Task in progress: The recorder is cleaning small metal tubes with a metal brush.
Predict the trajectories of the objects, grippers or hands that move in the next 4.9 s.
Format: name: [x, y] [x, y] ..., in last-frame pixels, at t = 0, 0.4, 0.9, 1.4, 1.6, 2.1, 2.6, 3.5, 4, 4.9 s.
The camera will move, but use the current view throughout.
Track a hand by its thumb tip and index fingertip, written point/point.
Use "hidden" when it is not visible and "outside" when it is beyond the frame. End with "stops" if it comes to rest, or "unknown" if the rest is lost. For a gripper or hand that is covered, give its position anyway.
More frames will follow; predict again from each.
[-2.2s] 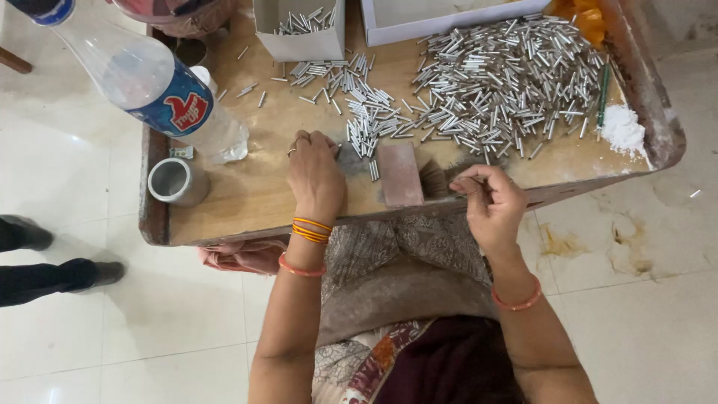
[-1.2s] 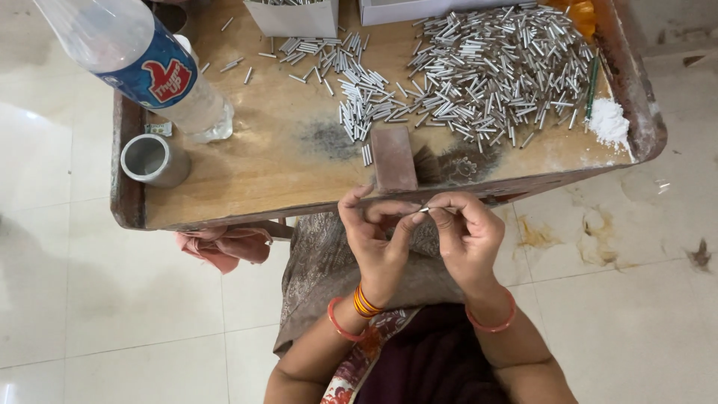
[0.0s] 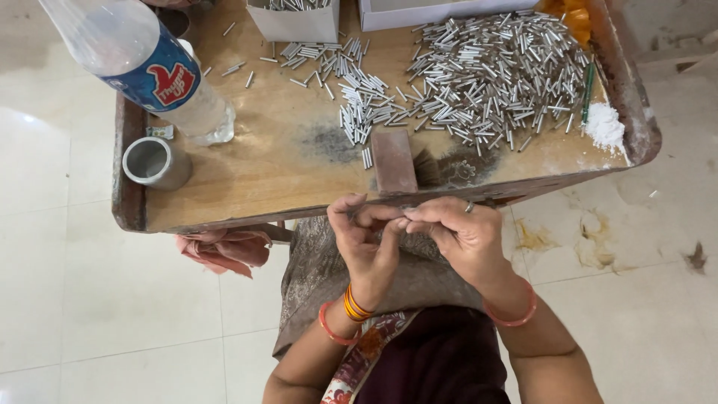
tuft of brown bristles: hidden hidden hidden hidden hidden hidden [454, 180] [430, 225] [453, 176] [444, 187]
left hand: [401, 221]/[362, 200] [366, 196]/[347, 184] [430, 183]/[437, 128] [423, 190]/[431, 127] [417, 180]/[422, 153] [428, 179]/[425, 165] [428, 188]/[414, 156] [413, 213]/[393, 181] [342, 156]/[350, 141] [350, 156]/[351, 151]
right hand: [418, 220]/[413, 212] [434, 172]/[437, 134] [470, 158]/[463, 130] [460, 169]/[459, 143] [440, 185]/[439, 171] [435, 183]/[438, 168] [459, 186]/[464, 173] [418, 237]/[429, 214] [461, 169]/[459, 168] [446, 183]/[446, 179]

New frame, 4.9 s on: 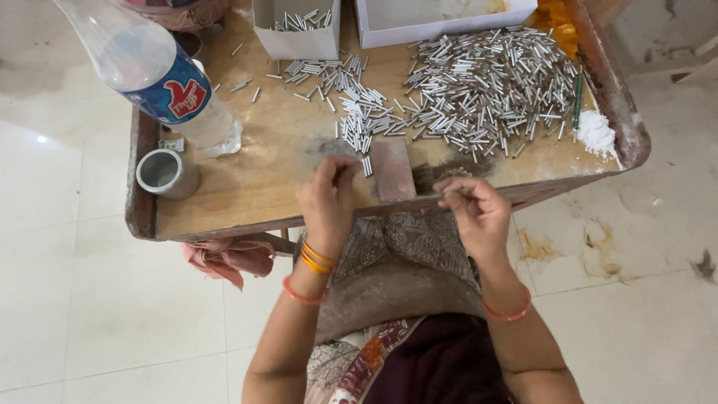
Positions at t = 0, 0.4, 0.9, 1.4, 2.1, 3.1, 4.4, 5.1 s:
small metal tube: hidden [417, 223] [415, 227] [408, 228] [395, 228] hidden hidden hidden
tuft of brown bristles: [444, 195] [426, 220] hidden hidden hidden hidden hidden hidden
left hand: [353, 167]/[354, 162] [411, 227]/[388, 198] [406, 226]/[370, 210] [397, 229]/[356, 206] [385, 225]/[362, 210] [426, 196]/[430, 143] [425, 182]/[419, 175] [422, 226]/[410, 195]
right hand: [446, 191]/[446, 187] [431, 221]/[429, 217] [427, 225]/[429, 216] [416, 235]/[412, 225] [405, 227]/[403, 221] [484, 179]/[469, 141] [442, 182]/[445, 174] [453, 210]/[457, 204]

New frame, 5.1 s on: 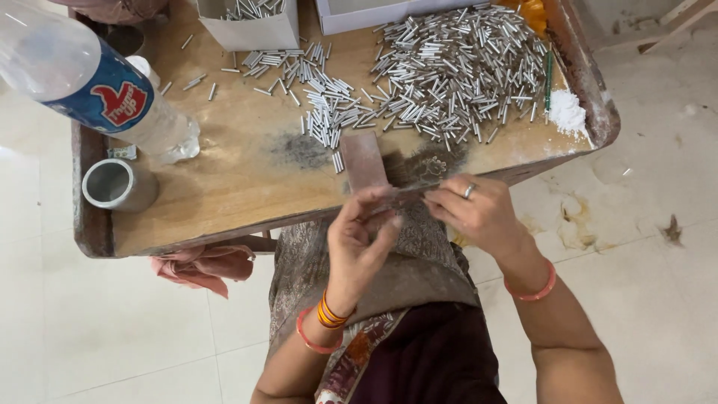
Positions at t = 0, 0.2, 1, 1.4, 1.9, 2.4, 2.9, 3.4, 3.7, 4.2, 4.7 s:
small metal tube: hidden hidden hidden hidden [398, 216] [400, 221] [390, 226] [387, 229] [384, 235] [374, 235] hidden
tuft of brown bristles: [420, 195] [423, 214] [431, 182] [428, 179] [407, 213] hidden hidden hidden hidden hidden hidden
left hand: [398, 223]/[385, 191] [412, 222]/[382, 179] [316, 156]/[318, 144] [319, 146]/[316, 143] [392, 222]/[368, 196] [390, 224]/[348, 202] [380, 225]/[339, 204] [379, 230]/[338, 206] [377, 233]/[334, 211] [370, 232]/[329, 214] [361, 222]/[337, 207]
right hand: [430, 203]/[434, 197] [423, 230]/[426, 218] [438, 168]/[436, 169] [431, 170]/[432, 169] [415, 214]/[412, 211] [409, 217]/[414, 210] [399, 230]/[395, 220] [397, 245]/[390, 212] [395, 240]/[392, 230] [390, 232]/[380, 226] [392, 243]/[396, 209]

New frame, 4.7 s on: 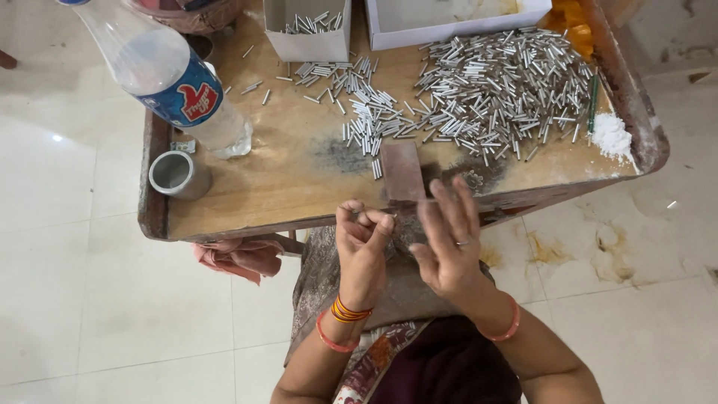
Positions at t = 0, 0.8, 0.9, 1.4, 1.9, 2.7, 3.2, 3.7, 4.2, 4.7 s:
tuft of brown bristles: hidden hidden hidden hidden hidden hidden [448, 187] [432, 222] [455, 188] [458, 179]
left hand: [388, 217]/[366, 202] [383, 212]/[364, 204] [391, 208]/[373, 200] [433, 178]/[435, 125] [436, 191]/[429, 162] [434, 187]/[427, 165] [406, 215]/[398, 202] [417, 214]/[395, 182] [360, 177]/[361, 166] [355, 138]/[351, 138]
right hand: [419, 236]/[426, 203] [432, 184]/[425, 154] [432, 180]/[427, 164] [496, 157]/[468, 126] [442, 189]/[435, 170] [465, 185]/[467, 173] [459, 193]/[462, 186] [423, 238]/[433, 212] [457, 186]/[454, 184] [462, 176]/[462, 173]

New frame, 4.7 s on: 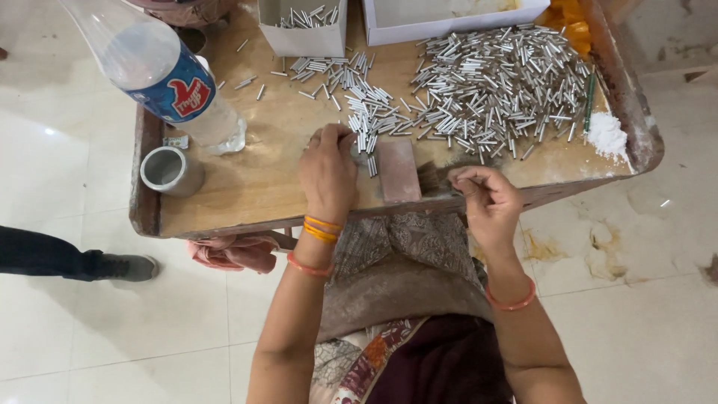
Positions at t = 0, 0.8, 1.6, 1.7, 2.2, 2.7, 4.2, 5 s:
small metal tube: hidden [419, 225] [408, 233] [412, 233] [410, 233] hidden hidden hidden
tuft of brown bristles: [457, 182] [428, 222] hidden hidden hidden hidden hidden hidden
left hand: [352, 140]/[348, 140] [412, 228]/[371, 202] [402, 232]/[363, 208] [399, 233]/[361, 209] [402, 232]/[363, 207] [382, 216]/[368, 196] [421, 195]/[419, 172] [428, 190]/[424, 174]
right hand: [460, 179]/[460, 175] [428, 223]/[429, 218] [417, 238]/[414, 228] [419, 242]/[414, 211] [414, 241]/[410, 229] [461, 175]/[457, 170] [444, 192]/[440, 177] [458, 188]/[461, 177]

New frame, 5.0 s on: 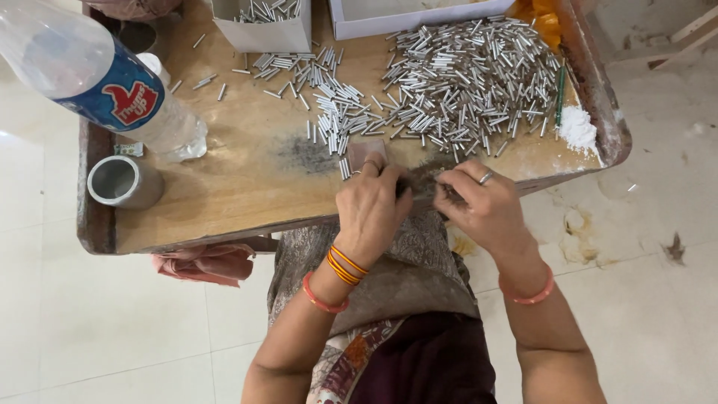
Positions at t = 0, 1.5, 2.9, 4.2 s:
left hand: [408, 191]/[404, 175] [354, 207]/[350, 199] [394, 233]/[357, 204] [379, 235]/[337, 217]
right hand: [438, 189]/[441, 178] [423, 209]/[422, 209] [413, 225]/[412, 222] [394, 245]/[392, 231]

